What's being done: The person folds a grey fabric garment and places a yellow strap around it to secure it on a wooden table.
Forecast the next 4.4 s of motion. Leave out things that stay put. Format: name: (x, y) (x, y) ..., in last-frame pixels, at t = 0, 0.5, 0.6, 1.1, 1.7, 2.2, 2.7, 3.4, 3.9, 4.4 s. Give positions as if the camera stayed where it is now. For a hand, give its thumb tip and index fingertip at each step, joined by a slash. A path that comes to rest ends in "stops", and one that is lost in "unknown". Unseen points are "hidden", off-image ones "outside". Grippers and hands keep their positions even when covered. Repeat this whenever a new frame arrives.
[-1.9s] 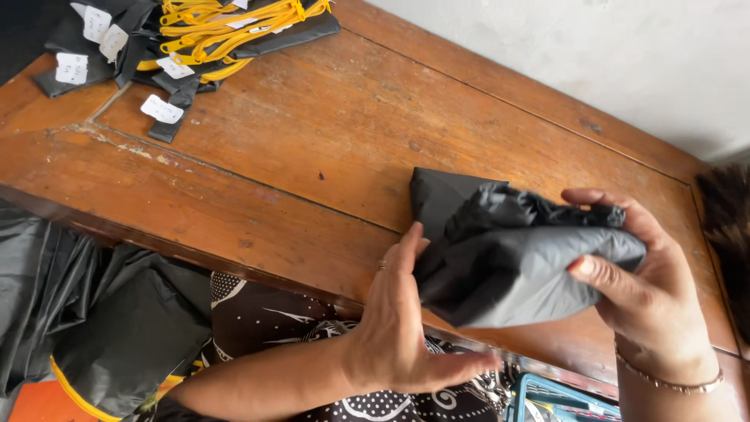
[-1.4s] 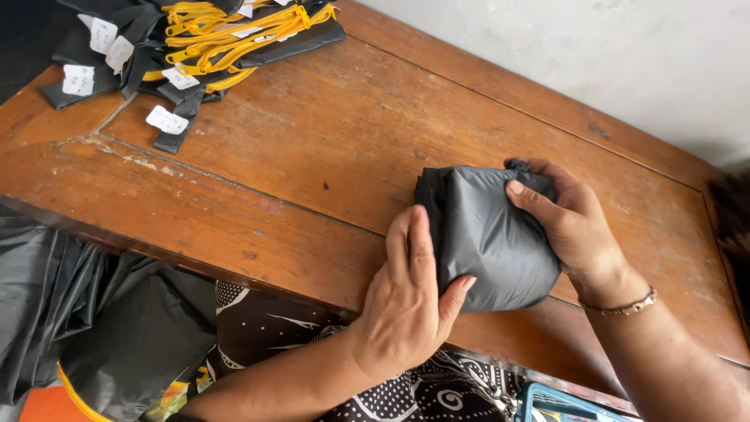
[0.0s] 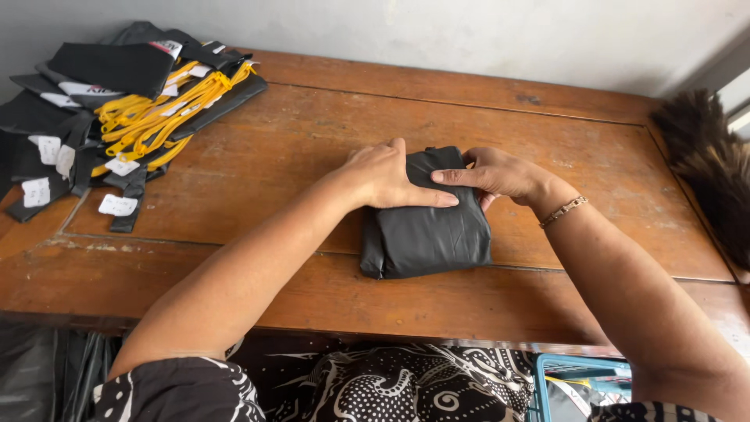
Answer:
folded dark grey garment: (425, 220) (431, 216) (437, 216) (436, 170) (431, 174) (428, 179) (428, 193) (422, 194) (411, 181) (421, 203)
left hand: (456, 202)/(400, 165) (450, 209)/(419, 185) (455, 204)/(424, 188) (425, 215)/(374, 146) (418, 230)/(383, 104) (411, 217)/(385, 165) (408, 225)/(380, 168) (418, 258)/(366, 153) (397, 225)/(356, 154) (410, 232)/(395, 179)
right hand: (437, 174)/(458, 176) (435, 175)/(444, 143) (444, 172)/(456, 131) (467, 229)/(453, 136) (470, 206)/(444, 146) (473, 233)/(462, 145) (465, 228)/(485, 147) (447, 245)/(434, 181) (456, 229)/(452, 157) (380, 182)/(380, 132)

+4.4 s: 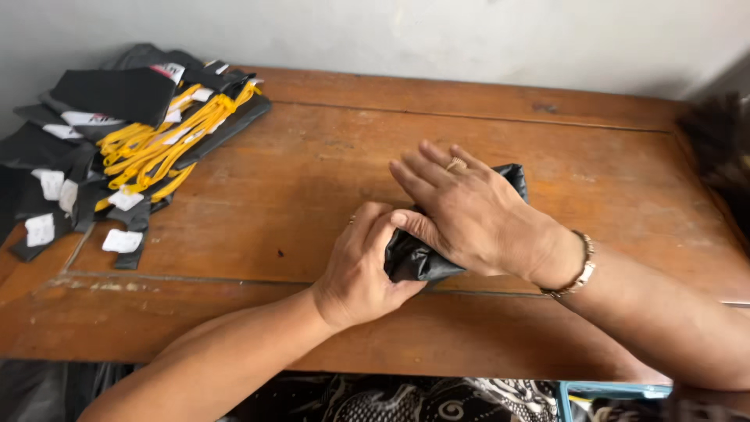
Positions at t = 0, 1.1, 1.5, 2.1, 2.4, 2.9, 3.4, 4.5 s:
folded dark grey garment: (439, 240) (458, 249) (469, 256) (477, 234) (468, 238) (479, 214) (465, 214) (431, 274)
left hand: (427, 269)/(410, 214) (424, 286)/(413, 268) (440, 270)/(435, 250) (448, 228)/(450, 224) (448, 226)/(452, 162) (466, 199)/(477, 149) (465, 200)/(429, 145) (473, 207)/(425, 213)
right hand: (396, 223)/(393, 164) (480, 254)/(475, 207) (493, 257)/(495, 207) (497, 238)/(494, 179) (494, 244)/(491, 183) (497, 221)/(509, 170) (457, 189)/(462, 158) (464, 307)/(457, 255)

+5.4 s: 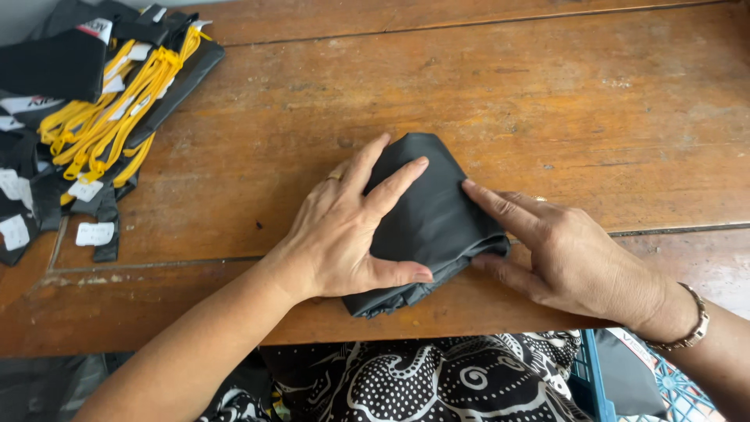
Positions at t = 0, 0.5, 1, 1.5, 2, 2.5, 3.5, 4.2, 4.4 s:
folded dark grey garment: (422, 223) (420, 221) (413, 216) (405, 207) (401, 202) (396, 201) (409, 199) stops
left hand: (428, 275)/(422, 161) (418, 275)/(414, 162) (435, 276)/(382, 150) (439, 281)/(383, 169) (443, 264)/(377, 148) (439, 262)/(383, 151) (424, 220)/(381, 147) (425, 220)/(396, 145) (437, 229)/(395, 143)
right hand: (482, 267)/(470, 180) (497, 245)/(482, 213) (485, 207)/(489, 203) (485, 195)/(489, 200) (462, 213)/(426, 166) (462, 177)/(463, 180) (465, 273)/(460, 221) (432, 294)/(433, 289) (424, 297)/(423, 288)

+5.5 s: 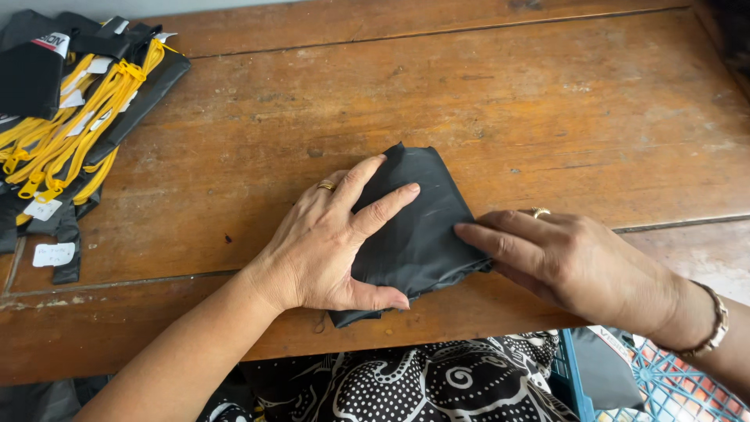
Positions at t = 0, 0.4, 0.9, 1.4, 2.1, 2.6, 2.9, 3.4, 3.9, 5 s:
folded dark grey garment: (410, 232) (402, 231) (397, 235) (397, 240) (371, 240) (372, 244) (378, 240) (358, 242) (359, 243) (390, 280)
left hand: (407, 302)/(415, 187) (407, 308)/(414, 187) (418, 316)/(368, 216) (400, 328)/(371, 219) (388, 318)/(362, 228) (399, 318)/(369, 209) (397, 317)/(364, 212) (398, 314)/(341, 214) (394, 313)/(333, 213) (368, 338)/(325, 254)
right hand: (494, 262)/(461, 226) (475, 248)/(468, 234) (482, 250)/(485, 269) (474, 278)/(404, 217) (432, 272)/(391, 223) (423, 280)/(390, 226) (445, 285)/(387, 227) (364, 274)/(341, 184) (366, 271)/(346, 180) (460, 306)/(465, 226)

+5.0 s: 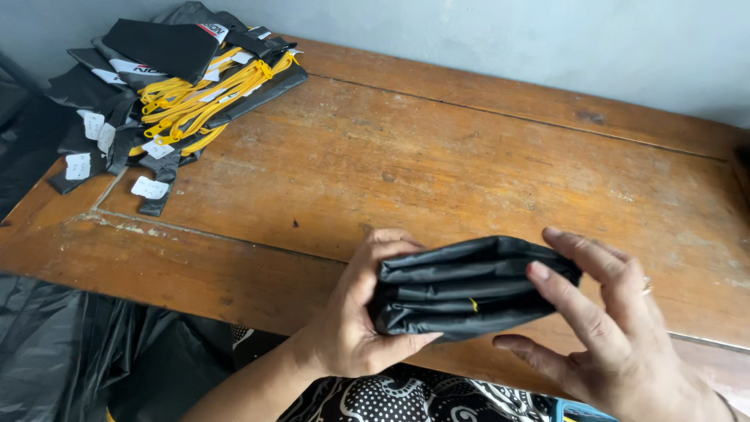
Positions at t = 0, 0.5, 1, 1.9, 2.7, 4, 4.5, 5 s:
folded dark grey garment: (469, 290) (449, 292) (462, 301) (446, 318) (466, 263) (481, 242) (477, 247) (471, 241)
left hand: (436, 333)/(419, 254) (422, 331)/(400, 258) (422, 344)/(405, 281) (438, 378)/(418, 326) (462, 190)/(428, 186) (451, 188)/(438, 155) (443, 184)/(435, 179) (171, 11)/(169, 21)
right hand: (501, 341)/(540, 265) (504, 324)/(512, 249) (522, 316)/(519, 276) (469, 323)/(512, 313) (528, 229)/(534, 208) (453, 257)/(453, 187) (453, 257)/(450, 189) (454, 266)/(454, 188)

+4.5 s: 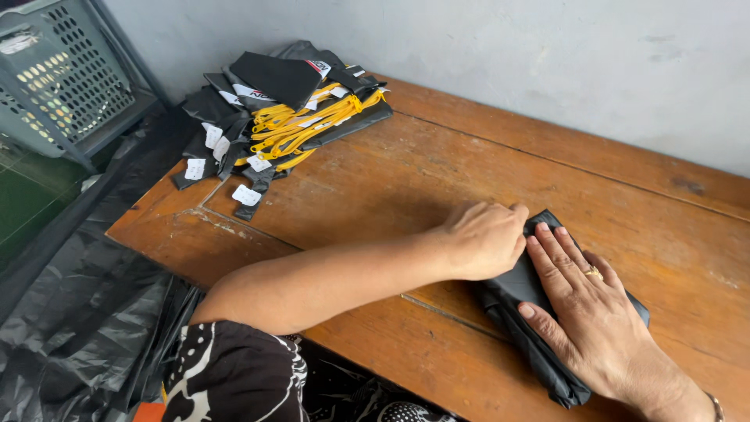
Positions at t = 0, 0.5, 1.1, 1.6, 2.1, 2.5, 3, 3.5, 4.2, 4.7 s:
dark pouch with yellow zipper: (279, 79) (279, 79) (311, 68) (372, 53) (523, 184) (520, 103) (468, 154) (468, 154) (473, 195) (474, 195)
left hand: (520, 234)/(512, 226) (297, 50)/(293, 57) (342, 83)/(329, 98) (357, 39)/(353, 44) (511, 172)/(503, 179) (484, 74)/(481, 89) (407, 104)/(394, 71) (514, 217)/(523, 166) (474, 149)/(479, 150) (465, 155)/(470, 160)
right hand: (524, 311)/(530, 241) (522, 319)/(535, 241) (520, 324)/(537, 241) (521, 324)/(538, 240) (519, 320)/(535, 239) (518, 322)/(535, 241) (520, 322)/(539, 242) (519, 323)/(541, 243) stops

